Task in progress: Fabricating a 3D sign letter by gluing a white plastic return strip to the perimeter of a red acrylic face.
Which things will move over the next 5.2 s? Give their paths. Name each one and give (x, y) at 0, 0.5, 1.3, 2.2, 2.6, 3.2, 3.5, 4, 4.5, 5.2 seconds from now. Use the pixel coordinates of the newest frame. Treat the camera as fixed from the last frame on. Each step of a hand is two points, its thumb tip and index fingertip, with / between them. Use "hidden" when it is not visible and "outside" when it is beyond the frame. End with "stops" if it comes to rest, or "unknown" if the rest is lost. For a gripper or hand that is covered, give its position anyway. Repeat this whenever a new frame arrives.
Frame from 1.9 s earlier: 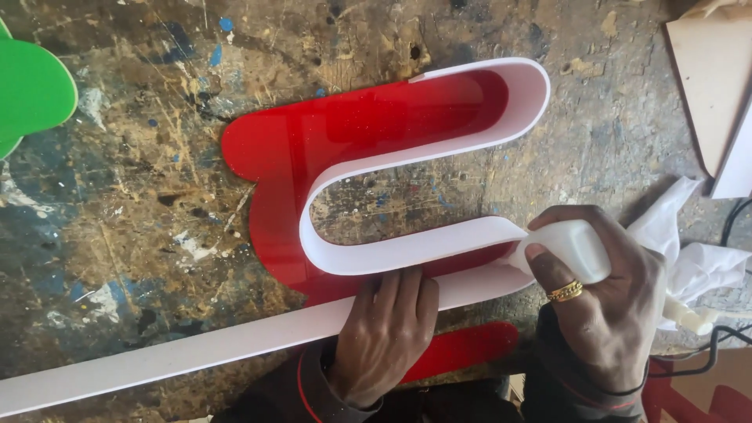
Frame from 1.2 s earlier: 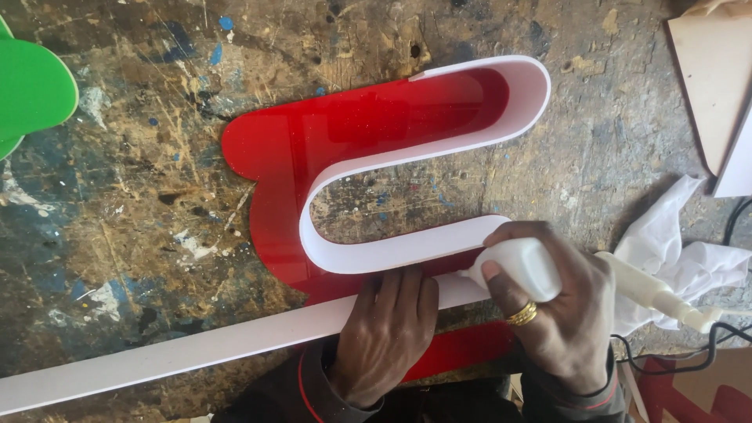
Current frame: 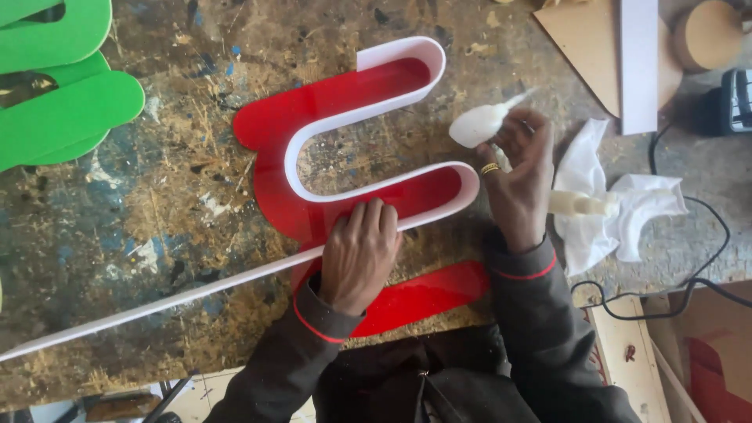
white plastic return strip: (407, 223) (409, 221) (411, 220) (408, 224) (407, 225) (396, 227) (393, 229) stops
left hand: (390, 225)/(385, 221) (392, 222)/(383, 220) (392, 224)/(383, 223) (397, 218)/(385, 221) (386, 218)/(384, 228) (370, 226)/(366, 228) (345, 248)/(334, 244) (353, 240)/(344, 241) stops
right hand: (481, 148)/(514, 112) (437, 211)/(443, 201) (435, 211)/(447, 200) (431, 223)/(434, 220) (452, 213)/(449, 232) stops

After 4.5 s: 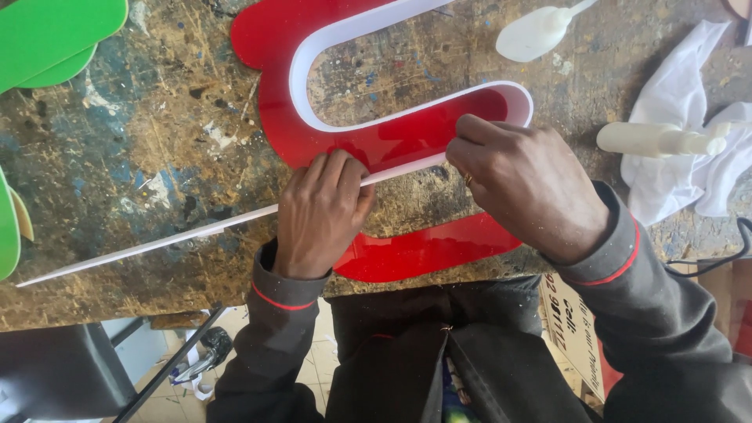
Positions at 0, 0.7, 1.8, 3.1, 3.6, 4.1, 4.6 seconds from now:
white plastic return strip: (411, 166) (409, 165) (408, 167) (393, 173) (400, 169) stops
white squeeze glue bottle: (532, 34) (532, 34) (532, 34) (532, 34) (532, 34) (551, 37) (454, 100)
right hand: (485, 152)/(483, 172) (486, 151)/(482, 171) (486, 150)/(482, 172) (453, 156)/(425, 168) (543, 78)/(540, 105) (541, 63)/(528, 94) (420, 100)/(431, 100)

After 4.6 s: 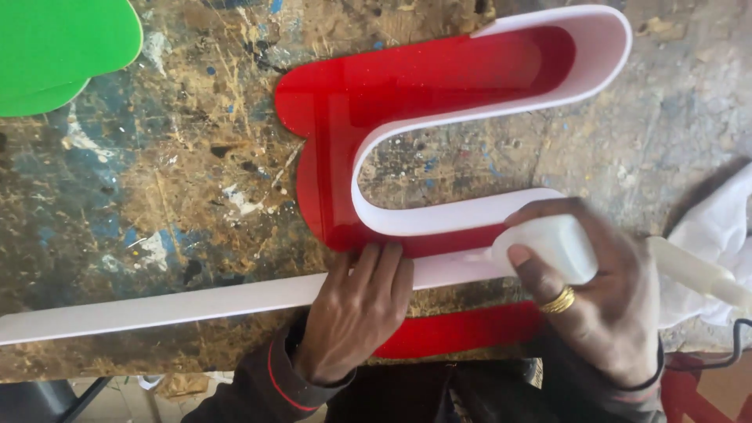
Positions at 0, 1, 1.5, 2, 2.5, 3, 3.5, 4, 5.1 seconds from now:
white plastic return strip: (447, 269) (435, 272) (436, 271) (445, 268) (449, 266) (443, 266) (441, 259) stops
white squeeze glue bottle: (548, 248) (489, 252) (500, 246) (554, 235) (681, 237) (624, 154) stops
slim translucent bottle with long nozzle: (698, 274) (698, 274) (698, 274) (698, 274) (698, 274) (698, 274) (688, 266) (580, 237) (502, 230)
left hand: (398, 263)/(396, 261) (403, 260)/(397, 264) (404, 262)/(397, 265) (395, 259)/(390, 269) (398, 258)/(391, 260) (401, 267)/(392, 273) (397, 263)/(387, 274) (395, 259)/(386, 257) (397, 258)/(392, 252)
right hand: (516, 251)/(515, 234) (454, 255)/(459, 233) (465, 245)/(469, 229) (519, 229)/(522, 216) (718, 234)/outside (639, 225)/(735, 192) (682, 269)/(729, 290) (585, 268)/(550, 284) (500, 242)/(517, 256)

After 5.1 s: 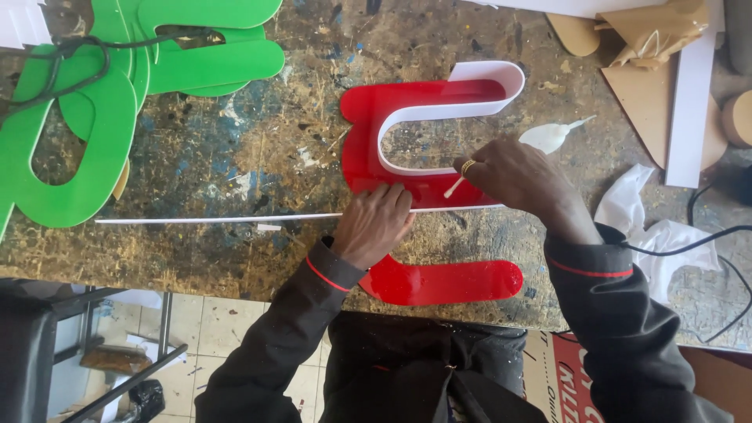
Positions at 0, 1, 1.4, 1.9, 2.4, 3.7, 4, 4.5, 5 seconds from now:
red acrylic letter face: (415, 188) (415, 188) (415, 188) (415, 188) (415, 188) (429, 193) stops
slim translucent bottle with long nozzle: (472, 172) (515, 180) (491, 180) (616, 183) (615, 190) (615, 190) (623, 197) (668, 149) (668, 149)
left hand: (405, 211)/(402, 207) (406, 213)/(401, 206) (404, 213)/(399, 209) (405, 215)/(396, 211) (403, 212)/(395, 206) (407, 203)/(402, 194) (401, 207)/(403, 196) (403, 208)/(404, 197) (404, 204)/(408, 188)
right hand: (469, 167)/(483, 190) (517, 167)/(510, 193) (484, 167)/(482, 196) (635, 162)/(626, 158) (559, 202)/(637, 191) (402, 316)/(416, 272) (572, 202)/(664, 199) (554, 203)/(584, 167) (598, 182)/(623, 174)

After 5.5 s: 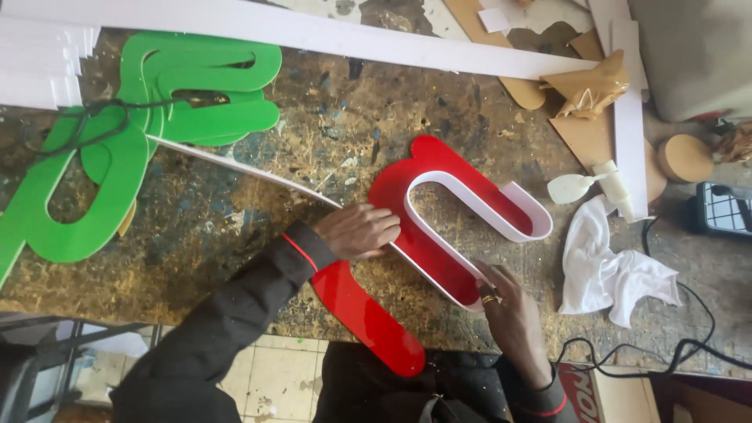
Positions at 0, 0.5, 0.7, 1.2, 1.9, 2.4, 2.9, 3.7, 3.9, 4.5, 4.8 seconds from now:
white plastic return strip: (410, 261) (413, 265) (411, 261) (410, 257) (403, 247) stops
left hand: (384, 250)/(396, 228) (399, 229)/(391, 235) (397, 227)/(394, 233) (391, 238)/(397, 229) (390, 216)/(388, 222) (386, 217)/(387, 222) (383, 224)/(382, 212) (377, 227)/(371, 227) (377, 230)/(370, 231) stops
right hand: (484, 287)/(472, 261) (444, 291)/(453, 280) (410, 280)/(421, 269) (408, 261)/(414, 260) (405, 262)/(419, 272) (398, 254)/(415, 263) stops

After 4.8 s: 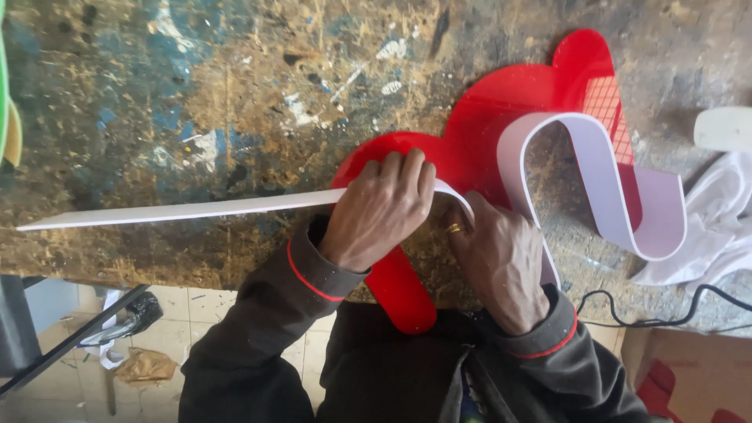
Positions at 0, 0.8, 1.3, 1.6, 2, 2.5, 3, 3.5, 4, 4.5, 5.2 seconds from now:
white plastic return strip: (457, 196) (455, 192) (453, 192) (452, 193) (451, 192) (451, 193) (450, 195) (448, 192) (443, 188) (446, 187) (451, 190)
left hand: (419, 183)/(410, 184) (423, 182)/(411, 184) (419, 180)/(409, 182) (419, 183)/(408, 181) (415, 182)/(406, 185) (417, 180)/(413, 177) (420, 182)/(412, 181) (419, 181)/(410, 187) (404, 184)/(404, 180) (404, 166)/(403, 177) (422, 160)/(411, 180)
right hand: (450, 213)/(465, 227) (452, 208)/(465, 226) (450, 210)/(468, 221) (450, 212)/(469, 217) (453, 211)/(470, 216) (452, 209)/(468, 208) (457, 219)/(469, 212) (456, 212)/(470, 211) (457, 209)/(470, 210) (463, 213)/(475, 210) (466, 214)/(473, 210)

